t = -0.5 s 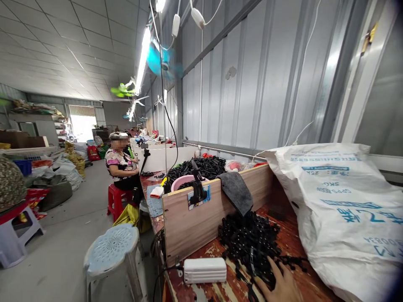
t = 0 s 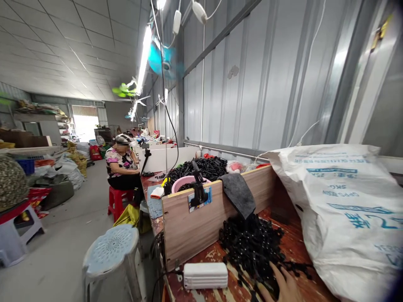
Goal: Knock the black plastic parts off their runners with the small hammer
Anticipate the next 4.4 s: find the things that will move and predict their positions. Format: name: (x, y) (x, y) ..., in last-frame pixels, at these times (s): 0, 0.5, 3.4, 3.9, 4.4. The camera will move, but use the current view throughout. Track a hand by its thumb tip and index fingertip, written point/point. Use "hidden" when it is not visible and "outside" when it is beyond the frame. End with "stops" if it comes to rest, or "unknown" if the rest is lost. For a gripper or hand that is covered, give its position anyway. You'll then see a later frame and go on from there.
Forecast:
pile of black plastic runners: (253, 247) (248, 243) (248, 242) (255, 239) (245, 244)
right hand: (263, 278)/(270, 262) (264, 276)/(267, 263) (257, 275)/(268, 261) (278, 261)/(275, 255) (254, 219)/(253, 214)

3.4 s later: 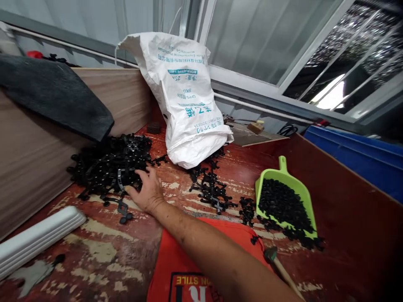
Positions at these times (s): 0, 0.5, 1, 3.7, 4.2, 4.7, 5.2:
pile of black plastic runners: (113, 166) (118, 159) (113, 169) (120, 172) stops
single black plastic runner: hidden hidden hidden hidden hidden (206, 180) (243, 233)
right hand: (125, 188)/(136, 171) (141, 167)/(140, 163) (121, 139)/(122, 135) unknown

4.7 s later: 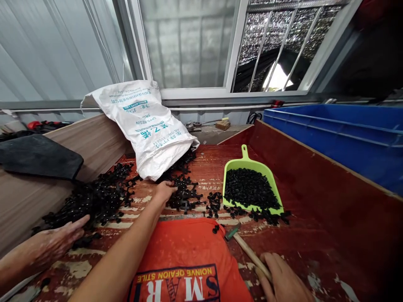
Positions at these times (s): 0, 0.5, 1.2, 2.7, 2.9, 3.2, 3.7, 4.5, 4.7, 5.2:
single black plastic runner: (171, 188) (173, 225) (201, 255) hidden (146, 270) (176, 222) hidden hidden hidden hidden
handful of small black plastic parts: (213, 204) (213, 204) (213, 204) (213, 205) (209, 201) (207, 204) (197, 219) (172, 258) (168, 258) (169, 261)
left hand: (175, 180)/(173, 180) (177, 220)/(177, 210) (188, 267)/(198, 251) unknown

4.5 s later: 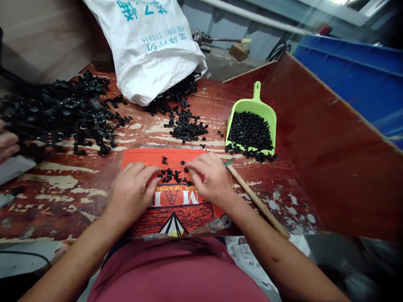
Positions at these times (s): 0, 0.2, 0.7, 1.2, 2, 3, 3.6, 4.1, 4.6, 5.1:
handful of small black plastic parts: (173, 175) (170, 176) (174, 176) (174, 176) (174, 176) (174, 176) (166, 172) (170, 169) (173, 171) (182, 175)
left hand: (156, 177)/(157, 173) (155, 177)/(153, 181) (150, 190)/(155, 187) (141, 188)/(143, 187) (147, 231)/(156, 228) (158, 186)/(157, 186) (140, 179)/(136, 187) (155, 172)/(154, 176) (165, 170)/(164, 172) (164, 178)/(159, 183)
right hand: (189, 171)/(184, 168) (178, 183)/(180, 184) (176, 201)/(169, 200) (172, 199)/(169, 198) (166, 199)/(160, 201) (178, 209)/(177, 214) (170, 183)/(168, 183) (181, 183)/(179, 186) (180, 184)/(176, 182) (171, 246)/(165, 245)

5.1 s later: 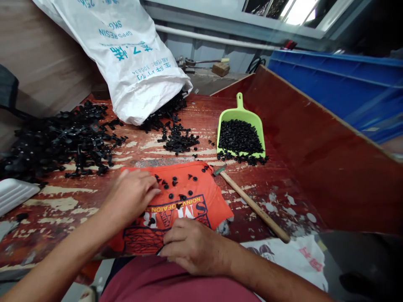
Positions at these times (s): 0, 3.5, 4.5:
orange printed cloth bag: (171, 206) (155, 221) (162, 209)
handful of small black plastic parts: (173, 186) (152, 196) (152, 196)
left hand: (158, 191)/(154, 196) (96, 160)/(100, 155) (130, 179)/(131, 182)
right hand: (168, 258)/(162, 258) (152, 169)/(151, 160) (148, 166)/(153, 161)

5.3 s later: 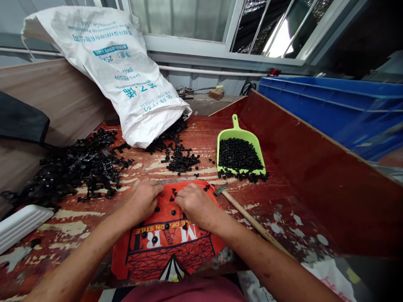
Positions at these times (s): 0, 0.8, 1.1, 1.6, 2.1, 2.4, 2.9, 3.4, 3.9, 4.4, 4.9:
handful of small black plastic parts: (169, 210) (162, 213) (162, 213) (173, 211) (175, 211) (174, 213) (191, 217) (190, 216) (177, 208) (174, 213) (175, 215)
left hand: (155, 196)/(160, 200) (161, 183)/(159, 189) (159, 195)/(154, 201) (169, 203)/(170, 208) (166, 209)/(163, 214) (165, 216)/(163, 219) (189, 214)/(182, 217) (181, 205)/(180, 207) (187, 228)/(180, 231) (171, 227)/(168, 230) (165, 202)/(165, 202)
right hand: (181, 202)/(180, 207) (173, 203)/(171, 205) (175, 196)/(173, 197) (178, 194)/(181, 198) (185, 204)/(183, 203) (189, 214)/(190, 221) (208, 220)/(202, 218) (210, 221)/(205, 223) (198, 233)/(198, 238) (195, 225)/(192, 223) (185, 254)/(182, 251)

